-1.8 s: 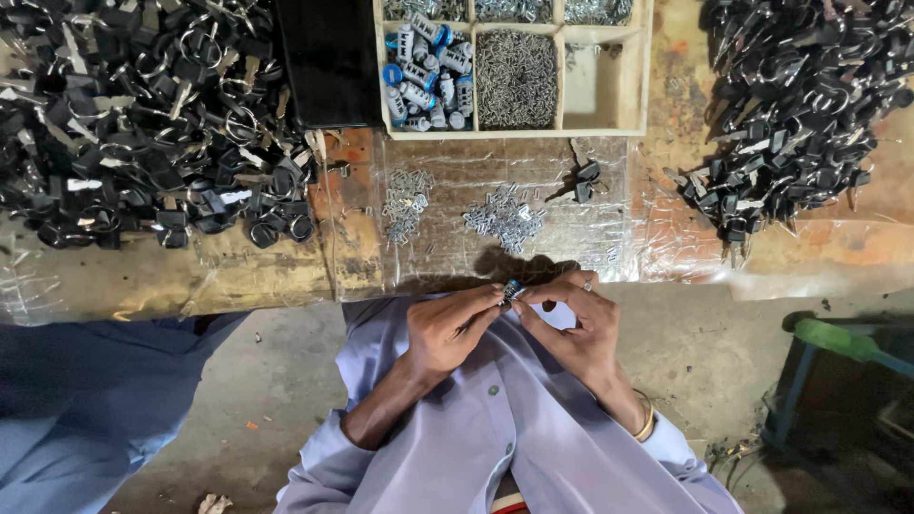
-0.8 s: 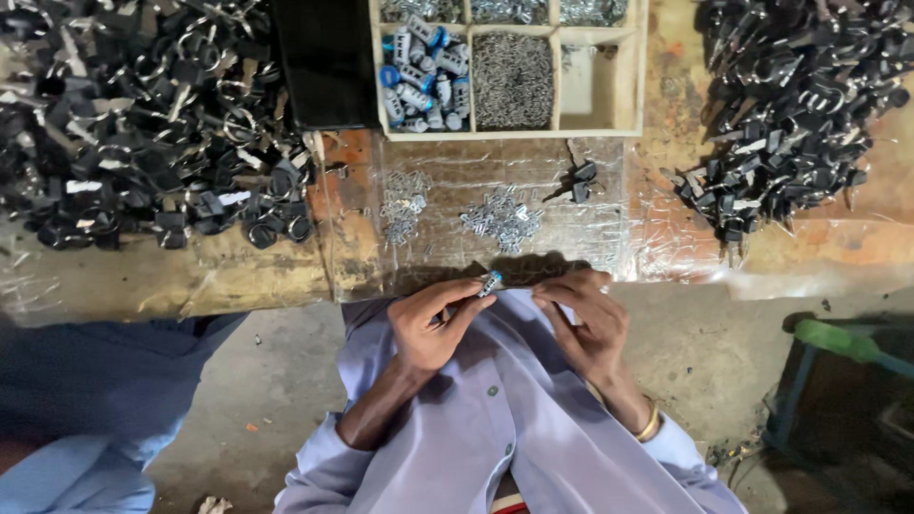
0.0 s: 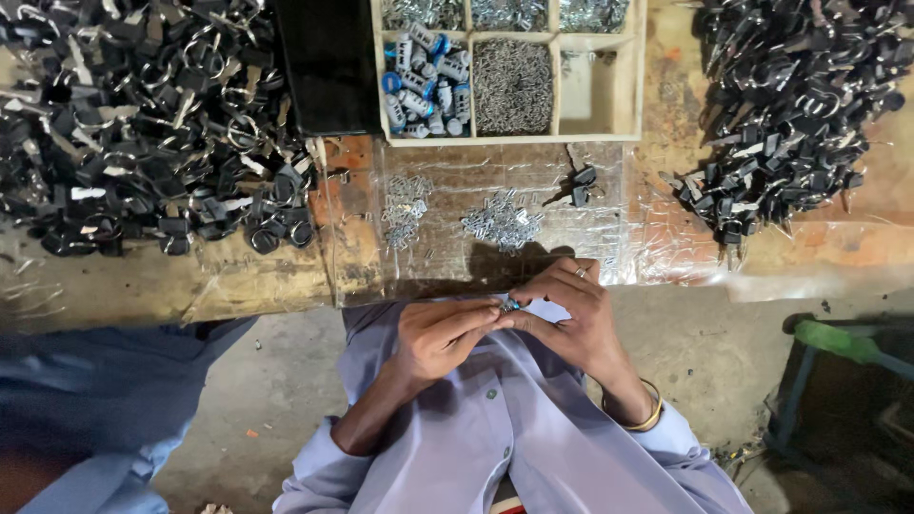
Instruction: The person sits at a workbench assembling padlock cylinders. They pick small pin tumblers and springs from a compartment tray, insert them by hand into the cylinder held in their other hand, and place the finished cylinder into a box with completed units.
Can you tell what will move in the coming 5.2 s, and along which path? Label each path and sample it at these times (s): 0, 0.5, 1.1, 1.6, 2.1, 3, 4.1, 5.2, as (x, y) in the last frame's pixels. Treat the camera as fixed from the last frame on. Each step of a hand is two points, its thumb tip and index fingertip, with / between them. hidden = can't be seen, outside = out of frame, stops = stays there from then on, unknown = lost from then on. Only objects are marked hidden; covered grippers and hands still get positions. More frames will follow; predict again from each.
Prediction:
silver lock cylinder with blue cap: (508, 304) (507, 321) (485, 303) (480, 300) (481, 318) hidden hidden hidden
black-headed keys on a ring: (578, 183) (578, 183) (621, 251) (541, 287) (518, 313) hidden hidden hidden
left hand: (496, 321)/(494, 310) (505, 328)/(504, 310) (476, 302)/(478, 288) (469, 300)/(474, 286) (482, 323)/(475, 308) (469, 327)/(443, 316) (284, 372)/(187, 372) (327, 276)/(255, 257)
right hand: (505, 323)/(519, 298) (648, 225)/(658, 205) (613, 258)/(631, 247) (528, 300)/(524, 278) (501, 323)/(498, 304) outside (710, 194)/(720, 186) (709, 194)/(718, 184)

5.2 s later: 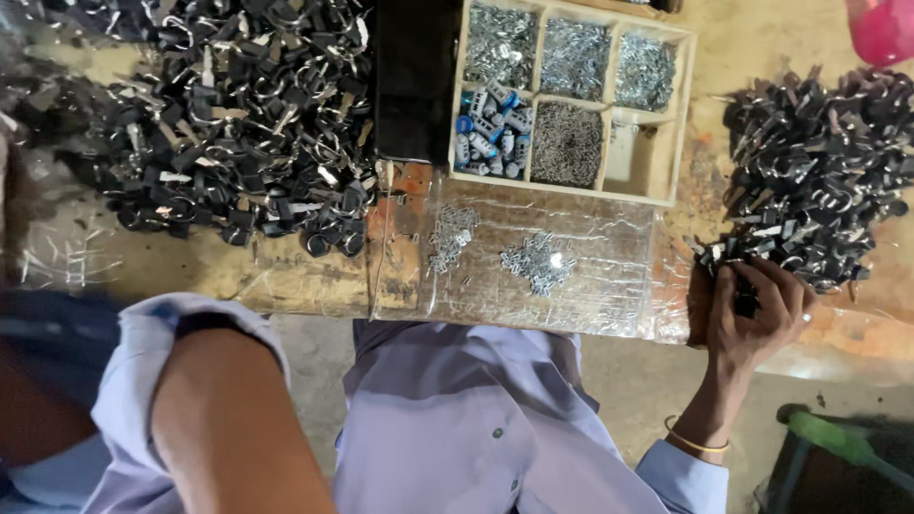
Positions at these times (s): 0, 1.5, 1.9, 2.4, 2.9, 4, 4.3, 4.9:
silver lock cylinder with blue cap: hidden hidden hidden (550, 146) (552, 150) (533, 133) stops
black-headed keys on a ring: hidden (724, 280) (654, 254) (619, 225) stops
left hand: (419, 284)/(373, 257) (514, 179)/(506, 140) (522, 164)/(504, 150) (540, 158)/(548, 129) (539, 163)/(552, 136) (522, 146)/(530, 115) stops
right hand: (726, 269)/(736, 261) (715, 273)/(723, 269) (637, 248)/(649, 260) (620, 238)/(624, 221) (641, 107)/(620, 53) (652, 84)/(624, 69) (648, 78)/(641, 47) (668, 75)/(666, 49)

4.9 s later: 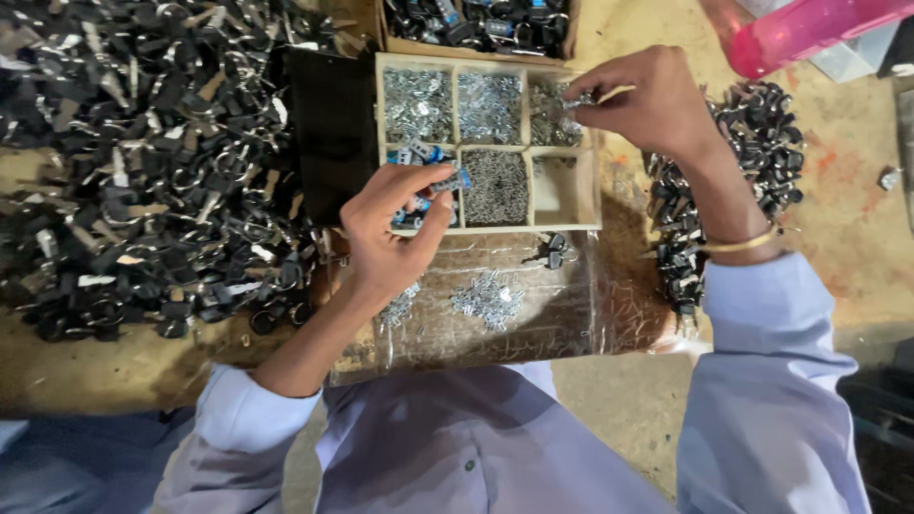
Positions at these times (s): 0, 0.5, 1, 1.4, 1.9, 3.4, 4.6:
silver lock cylinder with blue cap: (453, 181) (446, 185) (443, 187) (442, 187) (442, 190) (439, 190) (474, 195)
pinch of small silver tumblers: (578, 100) (576, 310) (556, 327) (556, 323) (558, 312) (560, 308) (564, 314)
left hand: (444, 194)/(446, 165) (441, 198)/(440, 169) (439, 198)/(438, 171) (438, 198)/(437, 170) (436, 201)/(436, 174) (436, 201)/(434, 174) (467, 210)/(466, 186)
right hand: (573, 110)/(566, 89) (577, 321)/(562, 300) (572, 341)/(559, 312) (576, 321)/(571, 302) (514, 368)/(533, 314) (520, 368)/(539, 312) (497, 196)/(498, 184)

